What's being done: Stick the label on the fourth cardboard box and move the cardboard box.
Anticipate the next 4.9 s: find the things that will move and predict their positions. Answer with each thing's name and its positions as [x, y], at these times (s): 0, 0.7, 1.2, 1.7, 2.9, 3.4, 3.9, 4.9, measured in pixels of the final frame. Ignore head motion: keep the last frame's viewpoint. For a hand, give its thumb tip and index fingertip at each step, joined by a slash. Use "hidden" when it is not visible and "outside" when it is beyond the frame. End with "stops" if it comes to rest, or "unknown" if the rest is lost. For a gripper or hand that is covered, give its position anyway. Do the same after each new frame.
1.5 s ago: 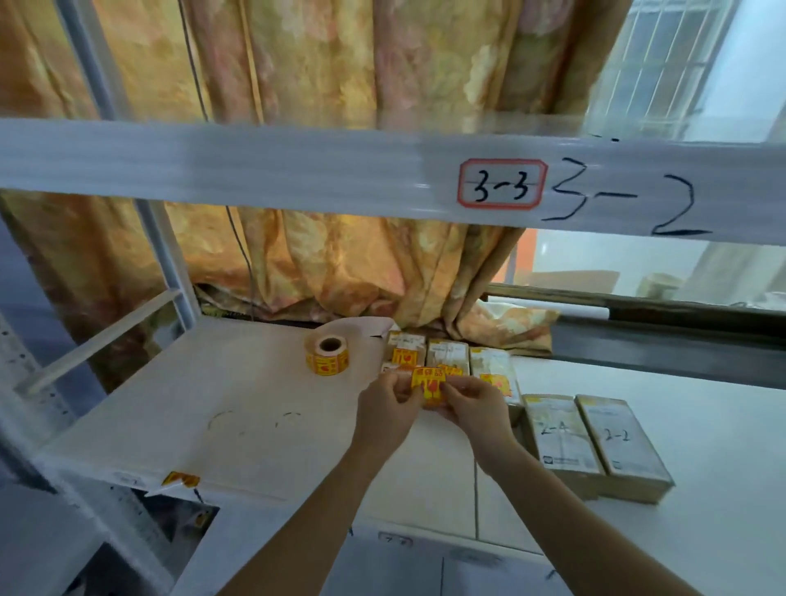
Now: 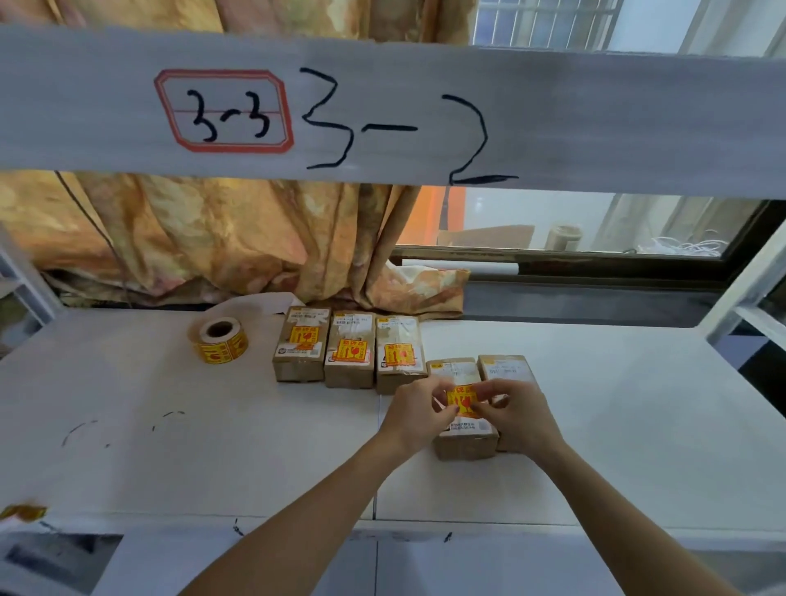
small cardboard box with white top: [462, 410] [462, 410] [462, 410] [462, 410] [462, 410] [462, 410] [461, 409] [458, 390]
left hand: [462, 402]/[456, 376] [462, 402]/[457, 381] [467, 407]/[463, 386] [460, 407]/[455, 383] [458, 414]/[449, 387] [457, 414]/[450, 388] [460, 412]/[454, 398] [449, 432]/[453, 415]
right hand: [468, 402]/[468, 387] [469, 407]/[466, 390] [463, 408]/[461, 390] [479, 413]/[476, 394] [479, 416]/[475, 393] [477, 414]/[470, 393] [481, 410]/[475, 395] [477, 426]/[473, 414]

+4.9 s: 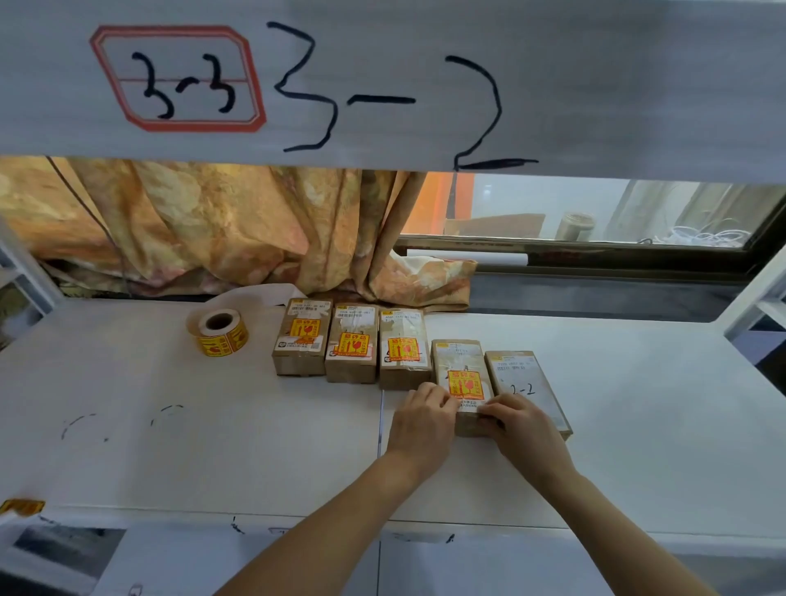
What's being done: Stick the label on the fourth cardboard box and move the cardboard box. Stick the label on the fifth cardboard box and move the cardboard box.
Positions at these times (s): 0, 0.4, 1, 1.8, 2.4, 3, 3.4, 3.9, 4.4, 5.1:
yellow and red sticker label: [465, 385] [459, 364] [454, 348] stops
yellow and red sticker label: [22, 506] [22, 506] [22, 506] [22, 506] [22, 506] [22, 506] [18, 509] [23, 507] [37, 468] [259, 377]
small cardboard box with white top: [463, 386] [458, 365] [453, 348] stops
left hand: [453, 431]/[457, 413] [443, 403]/[446, 392] [437, 394]/[443, 377] [392, 397]/[393, 368] [170, 483]/[171, 451] outside outside [3, 551]/outside [2, 505]/[3, 506] [240, 400]/[242, 400]
right hand: [482, 425]/[478, 412] [478, 397]/[471, 385] [474, 385]/[463, 362] [422, 394]/[419, 384] [232, 441]/[225, 431] [34, 516]/[31, 509] [9, 525]/[27, 507] [13, 515]/[26, 512] [27, 483]/[24, 483] [265, 373]/[256, 388]

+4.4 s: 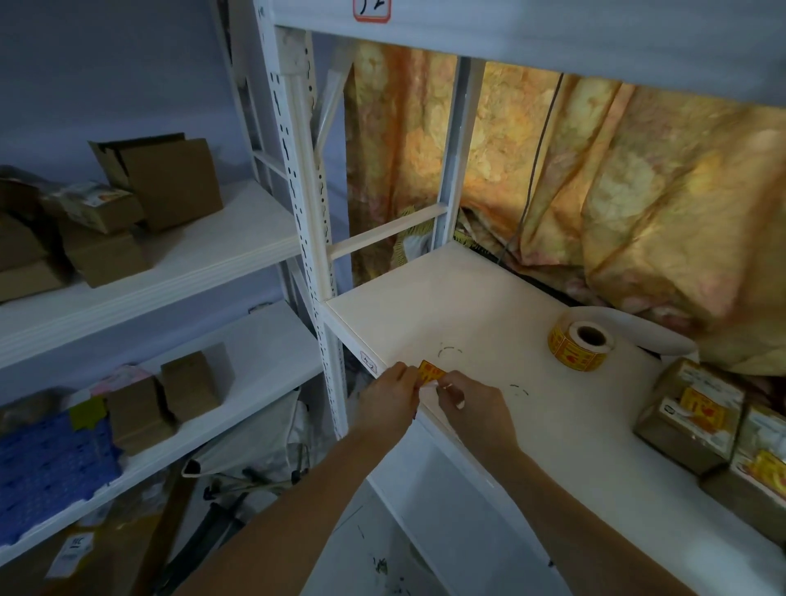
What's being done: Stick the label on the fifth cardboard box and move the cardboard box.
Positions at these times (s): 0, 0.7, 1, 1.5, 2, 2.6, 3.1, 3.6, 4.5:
yellow and red sticker label: [430, 372] [665, 442] outside outside outside outside outside outside outside
left hand: [411, 387]/[411, 387] [655, 462]/[647, 458] outside outside outside outside outside outside outside
right hand: [439, 388]/[435, 384] [701, 455]/[682, 464] outside outside outside outside outside outside outside

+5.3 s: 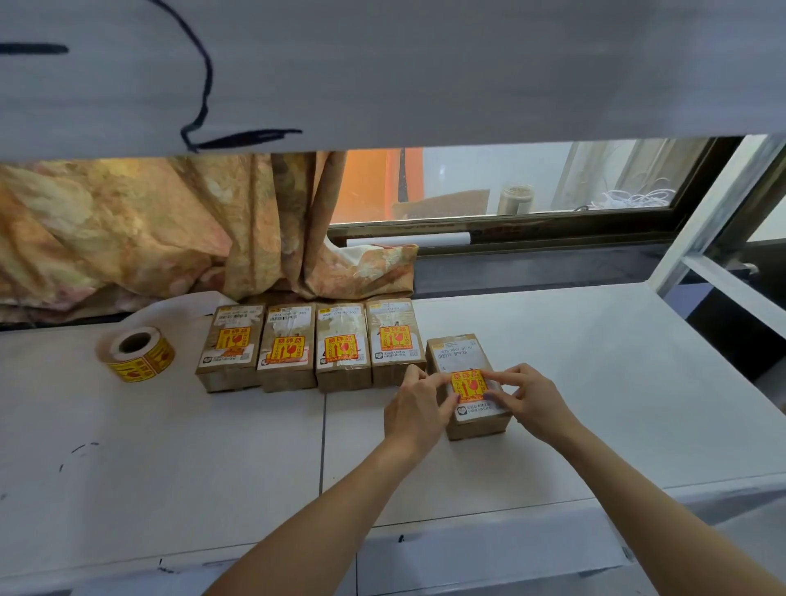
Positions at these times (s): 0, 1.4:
yellow and red sticker label: [468, 386] [453, 354]
small cardboard box marked 2-2: [467, 386] [452, 354]
left hand: [460, 388]/[450, 365] [447, 395]/[440, 387]

